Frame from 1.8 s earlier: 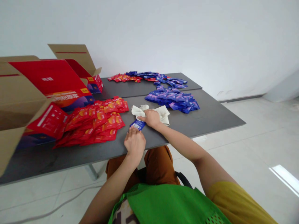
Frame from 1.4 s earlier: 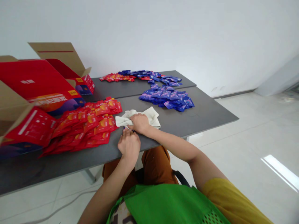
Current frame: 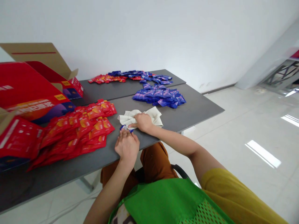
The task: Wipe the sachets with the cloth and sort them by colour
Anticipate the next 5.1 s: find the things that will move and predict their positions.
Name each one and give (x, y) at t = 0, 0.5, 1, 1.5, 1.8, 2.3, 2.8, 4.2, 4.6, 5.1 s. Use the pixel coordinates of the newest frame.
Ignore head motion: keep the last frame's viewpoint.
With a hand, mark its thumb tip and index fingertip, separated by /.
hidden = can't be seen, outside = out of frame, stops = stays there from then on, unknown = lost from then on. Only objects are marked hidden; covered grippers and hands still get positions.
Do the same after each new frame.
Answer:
white cloth: (143, 116) (149, 123) (147, 122) (143, 125) (129, 128) stops
blue sachet: (126, 128) (126, 124) (118, 128) (118, 117) (154, 106) (191, 100) (185, 101) hidden hidden hidden
left hand: (132, 135)/(128, 132) (130, 130)/(124, 131) (113, 132)/(110, 134) (113, 129)/(115, 129) (130, 133)/(130, 128) (134, 136)/(135, 131) stops
right hand: (128, 125)/(136, 122) (134, 127)/(141, 126) (127, 126)/(135, 124) (119, 121)/(121, 124) (158, 101)/(156, 106) (192, 99)/(194, 102) (185, 98)/(189, 100) (141, 87)/(144, 86) (145, 94)/(147, 91) (127, 95)/(127, 93)

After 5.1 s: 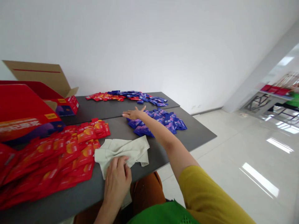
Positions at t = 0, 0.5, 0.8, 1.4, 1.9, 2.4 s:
blue sachet: hidden (174, 152) (174, 152) (171, 150) (171, 149) (169, 142)
right hand: (123, 116)/(124, 113) (136, 129)/(132, 125) (140, 117)/(136, 108) (171, 154)/(175, 152) (172, 150)/(182, 158) (166, 148)/(175, 142)

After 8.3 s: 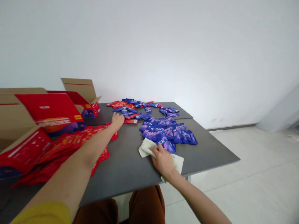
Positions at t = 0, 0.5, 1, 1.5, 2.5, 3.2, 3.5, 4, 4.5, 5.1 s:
white cloth: (156, 154) (152, 144) (154, 133) (135, 171) (134, 167) (136, 160) (144, 165) (153, 156) (145, 156) (139, 160)
blue sachet: hidden hidden (127, 163) (122, 163) (131, 160) (128, 159) (127, 159) (135, 150) (126, 173) (112, 183)
right hand: (153, 155)/(150, 149) (157, 142)/(154, 140) (164, 131)/(166, 139) (139, 177)/(137, 164) (122, 173)/(124, 162) (133, 160)/(138, 161) (151, 166)/(153, 172) (164, 162)/(163, 168) (149, 158)/(150, 162) (120, 163)/(128, 156)

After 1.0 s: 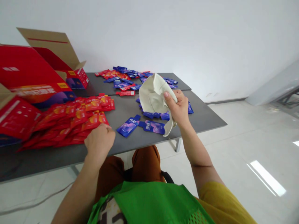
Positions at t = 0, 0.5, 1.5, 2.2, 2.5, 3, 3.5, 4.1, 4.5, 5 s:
white cloth: (155, 98) (138, 133) (135, 132) (137, 125) (146, 128) (154, 120) (145, 121) (139, 127) (135, 130) (129, 133)
blue sachet: (128, 126) (124, 128) (132, 125) (129, 124) (128, 124) (135, 117) (129, 136) (116, 143) (115, 147) hidden
right hand: (166, 95)/(167, 104) (142, 137)/(139, 127) (125, 137)/(125, 128) (135, 124)/(139, 127) (153, 128)/(154, 134) (165, 124)/(164, 130) (150, 122)/(150, 127) (122, 129)/(128, 124) (118, 133)/(126, 129) (120, 139)/(127, 137)

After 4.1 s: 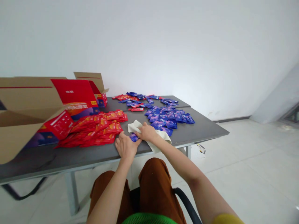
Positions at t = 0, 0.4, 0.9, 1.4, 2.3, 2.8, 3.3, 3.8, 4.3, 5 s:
white cloth: (149, 133) (145, 135) (141, 137) (145, 139) (145, 138) (145, 139) (146, 138) (148, 135) (150, 136) (144, 136)
blue sachet: (134, 137) (135, 139) hidden hidden (134, 140) (135, 138) (137, 130) (139, 123) (138, 139) (137, 138)
left hand: (138, 139)/(123, 132) (138, 139)/(119, 129) (136, 140)/(121, 130) (136, 140)/(121, 129) (136, 140)/(122, 130) (138, 139)/(124, 130) (135, 141)/(134, 142) (136, 137)/(137, 133) (136, 138)/(139, 135) (135, 138)/(137, 132)
right hand: (135, 134)/(139, 131) (132, 137)/(137, 136) (134, 141)/(138, 141) (134, 142)/(138, 141) (132, 137)/(136, 135) (135, 134)/(134, 133) (140, 139)/(138, 137) (143, 135)/(144, 137) (136, 134)/(140, 130) (133, 135)/(138, 134)

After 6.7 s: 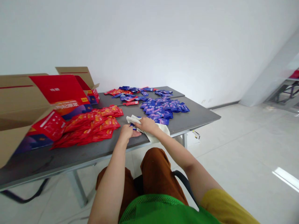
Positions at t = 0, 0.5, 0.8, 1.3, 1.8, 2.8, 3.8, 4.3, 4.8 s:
white cloth: (149, 127) (153, 127) (149, 130) (147, 131) (150, 138) (142, 132) (149, 133) (145, 127) (148, 130)
blue sachet: (134, 128) (137, 127) (133, 121) (147, 115) (159, 111) hidden hidden hidden hidden
red sachet: (131, 103) (131, 103) (131, 103) (131, 103) (131, 103) (127, 109) (130, 122) (130, 132) (129, 131)
left hand: (135, 128)/(137, 125) (136, 128)/(138, 126) (131, 127)/(134, 128) (128, 102)/(125, 101) (162, 109)/(164, 107) (139, 107)/(137, 105) (123, 120)/(126, 121) (131, 131)/(131, 128) (127, 132)/(128, 127)
right hand: (134, 124)/(139, 124) (138, 122)/(142, 123) (138, 133)/(141, 132) (137, 136)/(142, 135) (133, 138)/(137, 135) (134, 139)/(138, 136) (142, 132)/(146, 132) (138, 119)/(141, 119) (133, 124)/(137, 124)

